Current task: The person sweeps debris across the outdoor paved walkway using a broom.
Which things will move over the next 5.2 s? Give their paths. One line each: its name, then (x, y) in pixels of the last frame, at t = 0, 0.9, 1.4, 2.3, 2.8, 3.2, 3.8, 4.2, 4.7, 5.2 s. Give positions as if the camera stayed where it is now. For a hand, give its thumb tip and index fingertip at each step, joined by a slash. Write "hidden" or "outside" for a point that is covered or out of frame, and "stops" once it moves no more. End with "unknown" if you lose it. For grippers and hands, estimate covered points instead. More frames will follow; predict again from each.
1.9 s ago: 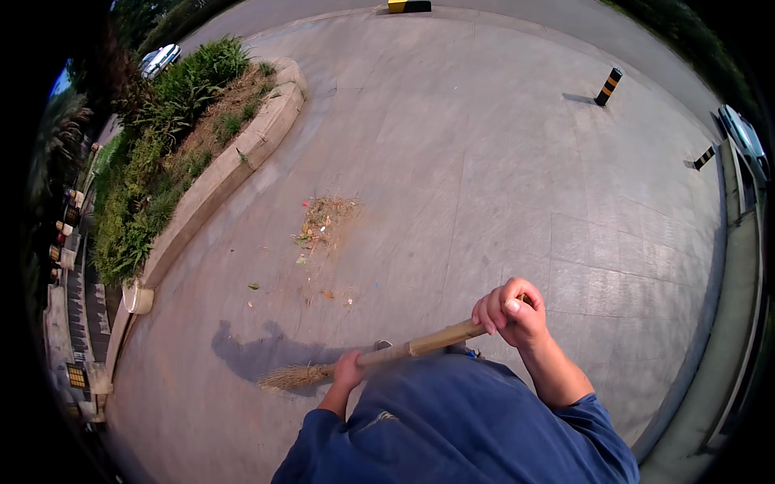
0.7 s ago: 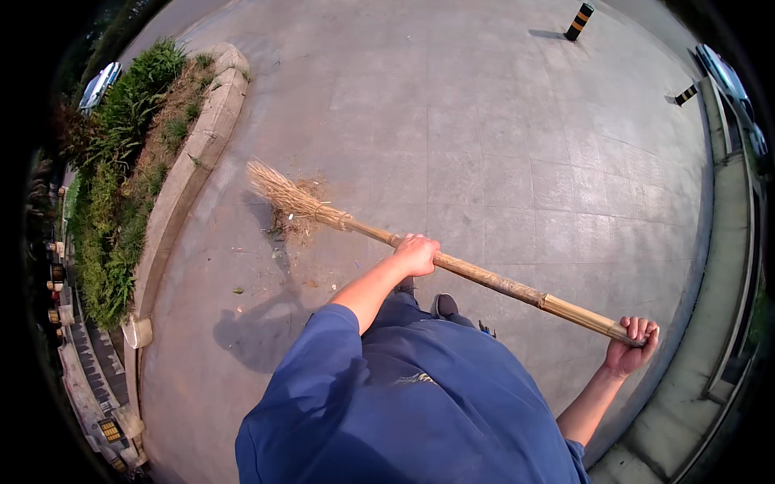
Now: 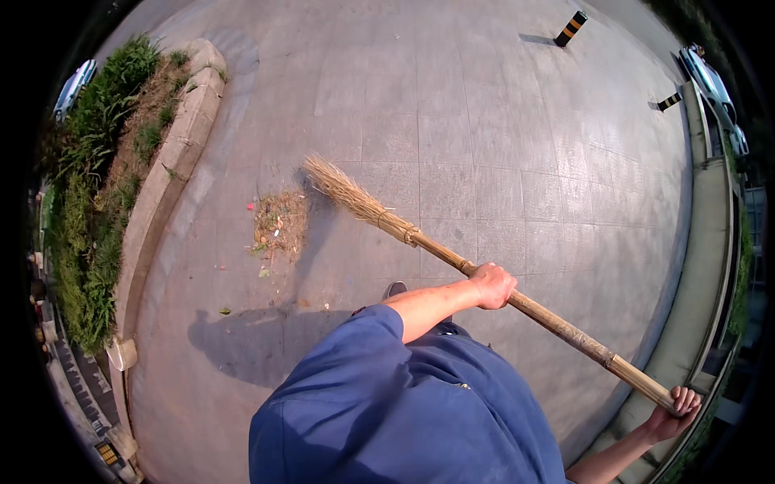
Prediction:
bamboo straw broom: (460, 263) (452, 188) (531, 124) (513, 57) (476, 35) (464, 68) (421, 30) (408, 89) (448, 83) (362, 225)
pile of dry leaves and litter: (279, 224) (279, 224) (279, 224) (279, 224) (279, 224) (279, 224) (279, 224) (279, 224) (279, 224) (244, 341)
left hand: (501, 297)/(502, 293) (474, 214)/(479, 212) (560, 159)/(565, 162) (542, 79)/(548, 80) (500, 67)/(502, 64) (509, 74)/(509, 75) (447, 55)/(451, 56) (434, 101)/(435, 102) (487, 78)/(485, 75) (368, 248)/(364, 248)
right hand: (699, 404)/(689, 409) (678, 205)/(675, 204) (742, 257)/(739, 256) (707, 119)/(704, 118) (649, 27)/(644, 29) (646, 39)/(642, 39) outside (558, 21)/(552, 20) outside (481, 77)/(475, 76)

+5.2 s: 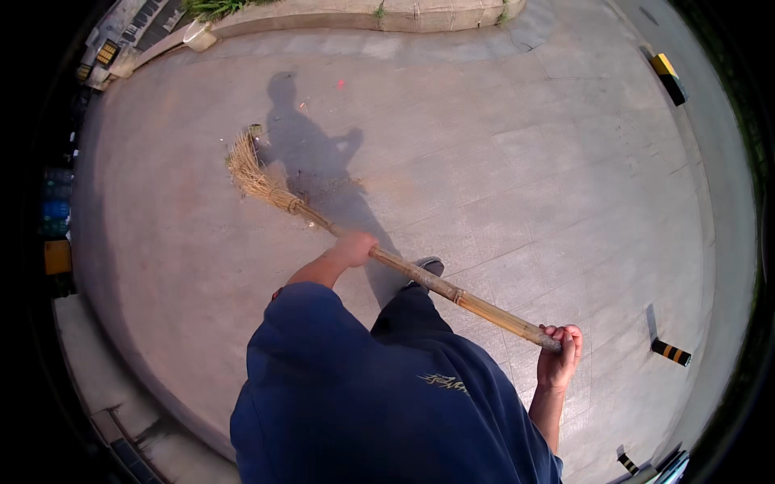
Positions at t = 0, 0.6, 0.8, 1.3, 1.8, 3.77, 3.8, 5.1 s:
bamboo straw broom: (381, 255) (481, 346) (443, 378) (254, 325) (315, 399) (162, 274) (166, 280) (191, 317)
pile of dry leaves and litter: (246, 163) (198, 191) (198, 191) (169, 210) (163, 232) (114, 205) (164, 147) (164, 147)
left hand: (372, 256)/(371, 253) (494, 390)/(494, 390) (462, 421)/(464, 419) (265, 316)/(267, 311) (317, 432)/(320, 433) (177, 302)/(179, 301) (179, 308)/(180, 307) (178, 363)/(180, 360)
right hand: (571, 334)/(570, 328) outside unknown

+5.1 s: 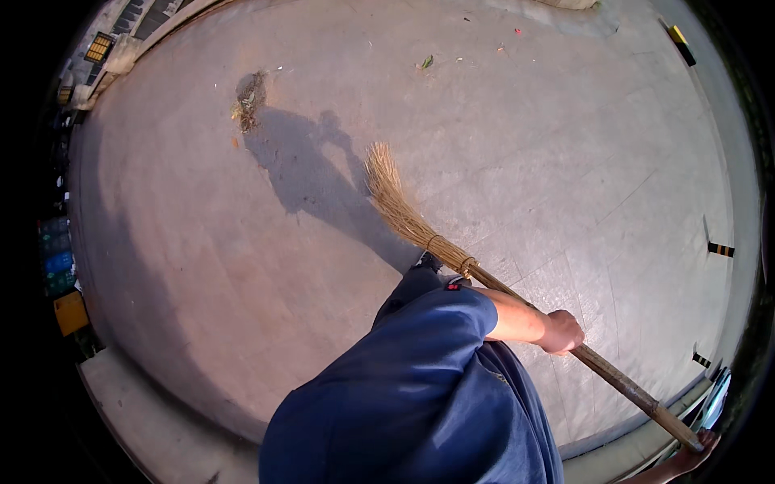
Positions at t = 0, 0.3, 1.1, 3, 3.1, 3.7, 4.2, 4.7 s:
bamboo straw broom: (509, 294) (411, 276) (578, 258) (571, 118) (554, 114) (559, 105) (647, 107) (585, 101)
left hand: (563, 349)/(564, 343) (449, 303)/(451, 296) (568, 292)/(570, 294) (570, 170)/(572, 172) (530, 161)/(532, 162) (572, 151)/(570, 154) (633, 149)/(634, 153) (584, 141)/(581, 144)

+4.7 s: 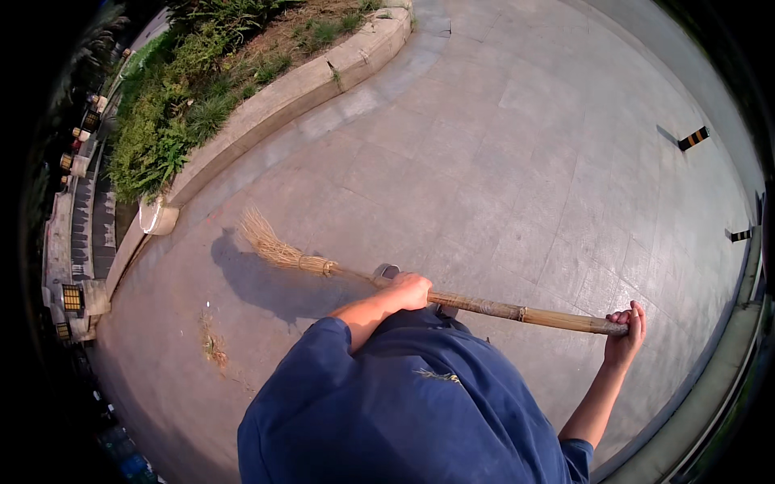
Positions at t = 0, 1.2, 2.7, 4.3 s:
bamboo straw broom: (380, 282) (284, 266) (234, 253) (206, 218)
left hand: (422, 294)/(425, 292) (330, 285)/(334, 284) (274, 256)/(278, 253) (237, 215)/(239, 214)
right hand: (637, 311)/(633, 302) (482, 207)/(475, 200) (391, 183)/(388, 177) (280, 130)/(283, 130)

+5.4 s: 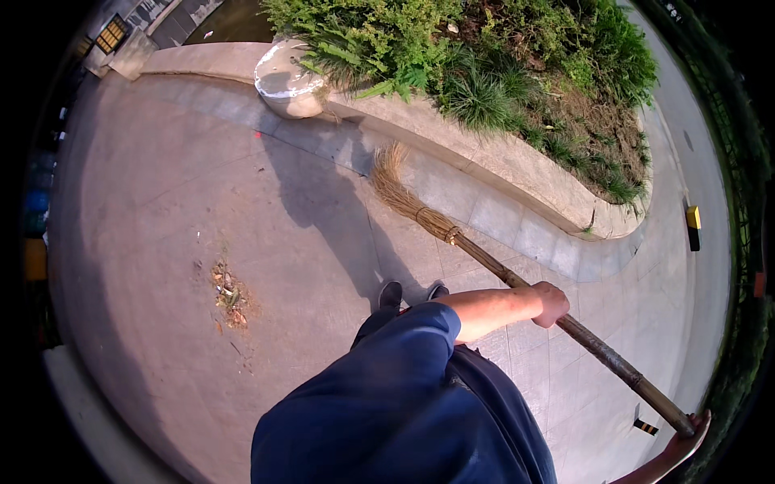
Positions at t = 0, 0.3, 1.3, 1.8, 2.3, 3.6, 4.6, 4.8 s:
bamboo straw broom: (513, 281) (484, 273) (392, 191) (333, 143) (351, 146) (325, 147) (368, 163) (416, 120)
left hand: (544, 320)/(545, 318) (527, 302)/(527, 301) (435, 216)/(437, 214) (377, 168)/(382, 165) (399, 166)/(404, 165) (378, 143)/(379, 142) (418, 151)/(419, 150) (472, 108)/(470, 104)
right hand: (706, 417)/(709, 408) (698, 369)/(698, 357) (646, 259)/(637, 249) (611, 200)/(597, 194) (657, 188)/(643, 185) (553, 20)/(541, 16) (587, 54)/(579, 51) unknown

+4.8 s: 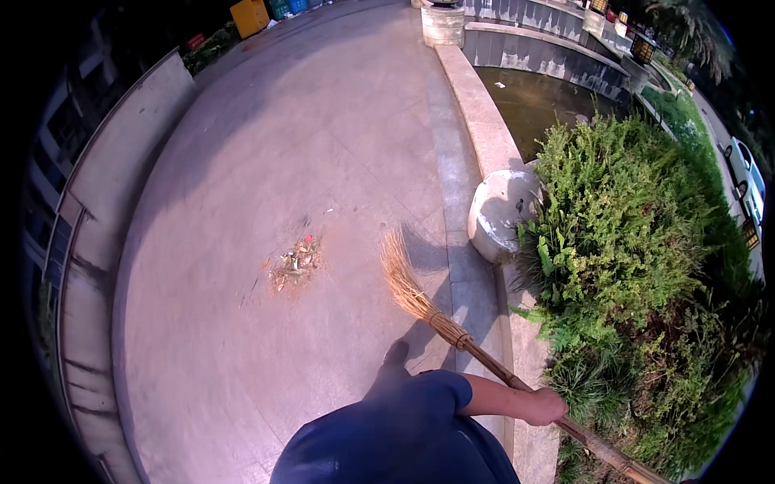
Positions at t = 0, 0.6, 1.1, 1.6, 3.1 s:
bamboo straw broom: (511, 380) (449, 367) (437, 306) (393, 281) (342, 263)
left hand: (545, 417)/(548, 413) (479, 400)/(484, 398) (464, 341)/(470, 340) (435, 310)/(437, 306) (385, 259)/(384, 256)

